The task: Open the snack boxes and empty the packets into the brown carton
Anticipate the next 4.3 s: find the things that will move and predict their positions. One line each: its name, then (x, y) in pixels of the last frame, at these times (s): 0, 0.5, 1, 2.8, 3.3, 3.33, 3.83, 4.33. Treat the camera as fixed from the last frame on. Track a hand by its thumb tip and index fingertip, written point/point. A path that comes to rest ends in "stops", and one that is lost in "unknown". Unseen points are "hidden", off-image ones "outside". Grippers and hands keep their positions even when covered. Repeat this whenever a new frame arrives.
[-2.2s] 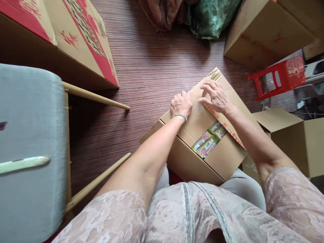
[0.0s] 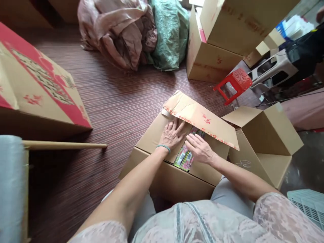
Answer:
brown carton of snack boxes: (182, 148) (187, 138) (184, 143) (186, 147) (178, 143) (176, 143) (174, 136) (174, 137)
left hand: (184, 133)/(183, 121) (183, 133)/(179, 121) (185, 138)/(180, 122) (151, 121)/(144, 124) (144, 124)/(139, 127) (143, 124)/(139, 127) (120, 138)/(116, 143) (120, 136)/(120, 140)
right hand: (190, 145)/(184, 138) (211, 104)/(214, 101) (210, 114)/(210, 112) (221, 138)/(227, 135) unknown

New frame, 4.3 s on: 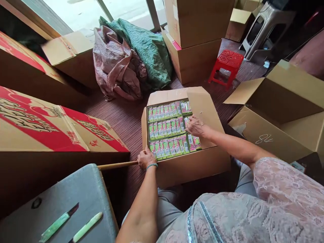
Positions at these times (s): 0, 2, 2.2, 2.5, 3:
left hand: (145, 148)/(147, 151) (137, 136)/(138, 142) (139, 115)/(139, 119) (147, 104)/(147, 107) (137, 113)/(139, 115)
right hand: (185, 130)/(187, 132) (223, 131)/(221, 132) (224, 131)/(222, 133) (224, 133)/(223, 135) (220, 128)/(219, 128)

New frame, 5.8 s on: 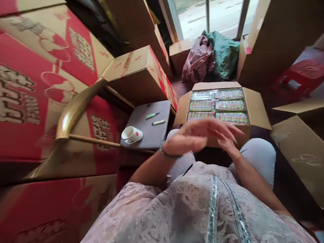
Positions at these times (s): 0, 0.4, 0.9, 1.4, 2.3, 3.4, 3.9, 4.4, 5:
pale-handled knife: (159, 122) (159, 122) (159, 122) (159, 122) (211, 114) (243, 102) (248, 106) (242, 112) (240, 111)
left hand: (198, 134)/(209, 129) (153, 119)/(154, 118) (177, 116)/(177, 118) (187, 111)/(187, 110) (211, 115)/(212, 116) (217, 112)/(214, 111) (218, 113)/(216, 115) (216, 119)/(213, 120) (215, 119)/(214, 119)

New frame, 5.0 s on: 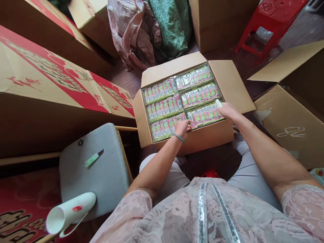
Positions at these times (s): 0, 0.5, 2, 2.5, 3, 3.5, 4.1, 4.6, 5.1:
pale-handled knife: (219, 104) (217, 101) (199, 97) (190, 119) (189, 117) (208, 116) (254, 108) outside (305, 80)
green and pink snack box: (205, 115) (206, 113) (176, 112) (187, 117) (192, 118) (192, 119) (233, 118) (262, 117) (253, 131)
left hand: (191, 122)/(190, 123) (193, 115)/(192, 120) (167, 118)/(152, 104) (186, 126)/(175, 106) (193, 127)/(182, 109) (188, 129)/(178, 111) unknown
right hand: (218, 110)/(219, 109) (217, 104)/(218, 106) (202, 94)/(202, 98) (197, 116)/(193, 115) (200, 118)/(194, 116) (213, 115)/(209, 114) unknown

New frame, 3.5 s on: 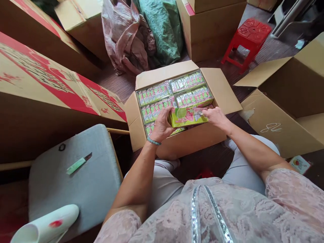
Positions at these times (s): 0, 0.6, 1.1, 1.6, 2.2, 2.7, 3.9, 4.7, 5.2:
pale-handled knife: (204, 112) (233, 98) (274, 80) (249, 79) (217, 86) (207, 93) (203, 97) (203, 96) (200, 102)
green and pink snack box: (188, 117) (221, 115) (243, 114) (237, 128) stops
green and pink snack box: (152, 129) (152, 129) (152, 129) (152, 129) (171, 125) (171, 126) (166, 127) (168, 125) (205, 118)

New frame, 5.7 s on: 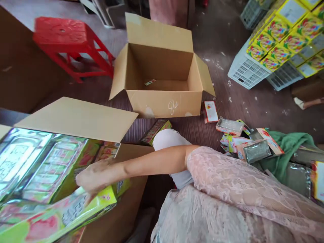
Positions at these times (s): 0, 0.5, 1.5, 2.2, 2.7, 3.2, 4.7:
brown carton of snack boxes: (66, 175) (66, 175) (47, 212) outside outside stops
pale-handled knife: (81, 190) (107, 169) (116, 144) (70, 158) (152, 180) (209, 166) hidden
green and pink snack box: (63, 215) (128, 184) (129, 190) (95, 222) outside outside outside
right hand: (85, 203)/(97, 190) (108, 177)/(113, 168) (114, 134)/(119, 136) (57, 159)/(63, 152) (107, 196)/(115, 192) (190, 157)/(190, 170) unknown

